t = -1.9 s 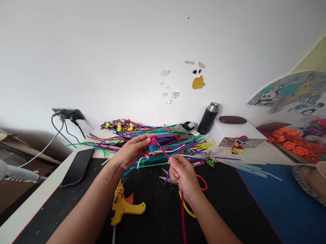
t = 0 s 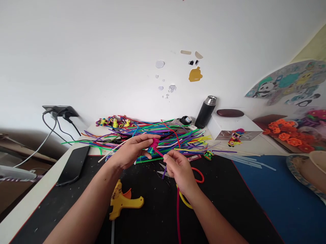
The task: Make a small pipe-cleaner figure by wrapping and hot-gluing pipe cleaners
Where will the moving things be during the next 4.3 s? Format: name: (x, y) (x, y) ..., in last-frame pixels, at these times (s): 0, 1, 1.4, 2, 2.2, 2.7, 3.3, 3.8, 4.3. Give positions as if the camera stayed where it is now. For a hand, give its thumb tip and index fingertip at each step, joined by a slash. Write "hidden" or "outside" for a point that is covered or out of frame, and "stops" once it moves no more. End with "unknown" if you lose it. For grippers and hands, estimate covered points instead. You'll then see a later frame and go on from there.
left hand: (156, 141)/(160, 138) (156, 148)/(162, 140) (157, 149)/(163, 141) (156, 149)/(161, 140) (155, 149)/(160, 140) (155, 150)/(160, 140) (154, 149)/(159, 139) stops

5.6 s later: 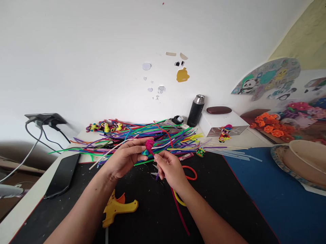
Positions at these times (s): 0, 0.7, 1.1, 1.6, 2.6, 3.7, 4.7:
left hand: (148, 149)/(151, 140) (148, 148)/(150, 139) (148, 148)/(150, 140) (148, 148)/(150, 140) (150, 149)/(150, 141) (152, 152)/(152, 143) (154, 151)/(153, 143)

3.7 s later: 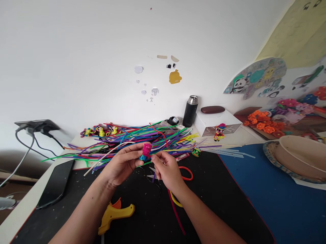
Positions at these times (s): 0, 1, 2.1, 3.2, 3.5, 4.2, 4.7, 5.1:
left hand: (146, 154)/(146, 145) (148, 153)/(147, 145) (148, 154)/(149, 146) (150, 154)/(150, 146) (150, 154)/(151, 147) stops
right hand: (151, 154)/(154, 163) (149, 156)/(152, 161) (150, 155)/(154, 162) (153, 153)/(152, 153) stops

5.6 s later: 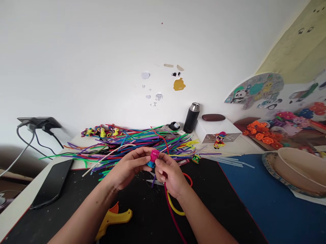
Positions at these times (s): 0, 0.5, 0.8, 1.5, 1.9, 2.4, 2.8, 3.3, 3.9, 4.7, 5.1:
pink and teal pipe-cleaner figure with a long pink strand: (154, 157) (152, 158) (150, 160) (148, 158) (149, 157) (152, 156) (154, 156) (150, 160) (146, 160) stops
left hand: (153, 157)/(156, 151) (152, 173)/(156, 148) (150, 170)/(158, 154) (151, 166)/(153, 150) (152, 166)/(153, 150) (155, 165)/(155, 149) (156, 167)/(157, 151) (150, 167)/(156, 153) (148, 167)/(151, 153) (150, 170)/(151, 152) (151, 168)/(150, 151)
right hand: (156, 159)/(155, 159) (153, 160)/(155, 160) (151, 162)/(154, 161) (153, 159)/(155, 165) (152, 159)/(155, 166) (155, 157)/(154, 163) (155, 157)/(156, 167) (150, 161)/(150, 166) (150, 162)/(152, 170) (151, 161)/(154, 169) (153, 159)/(156, 168)

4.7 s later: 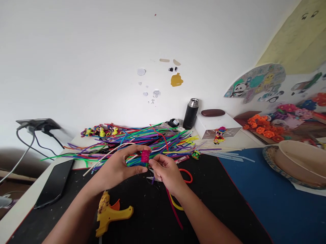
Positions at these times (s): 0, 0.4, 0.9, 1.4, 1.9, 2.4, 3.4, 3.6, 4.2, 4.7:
pink and teal pipe-cleaner figure with a long pink strand: (145, 157) (145, 157) (147, 156) (152, 156) (149, 158) (147, 159) (143, 157) (143, 157) (146, 157) (151, 158)
right hand: (149, 159)/(153, 167) (151, 157)/(155, 165) (152, 157)/(155, 166) (156, 156)/(156, 169) (149, 160)/(151, 165) (148, 160)/(149, 165) (151, 157)/(155, 165) (151, 158)/(155, 166) (152, 158)/(155, 166) (156, 159)/(153, 169)

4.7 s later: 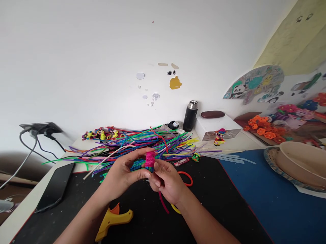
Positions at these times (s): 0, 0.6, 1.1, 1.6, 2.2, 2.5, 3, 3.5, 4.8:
left hand: (152, 173)/(153, 151) (149, 171)/(151, 154) (146, 167)/(148, 152) (147, 168)/(148, 154) (149, 168)/(148, 153) (149, 167)/(148, 151) (154, 170)/(152, 152) (153, 175)/(154, 147) (147, 168)/(149, 152)
right hand: (155, 162)/(152, 172) (148, 163)/(147, 167) (148, 162)/(151, 171) (150, 161)/(152, 169) (150, 160)/(154, 170) (151, 159)/(154, 169) (154, 160)/(151, 171) (152, 160)/(152, 167) (151, 161)/(152, 170)

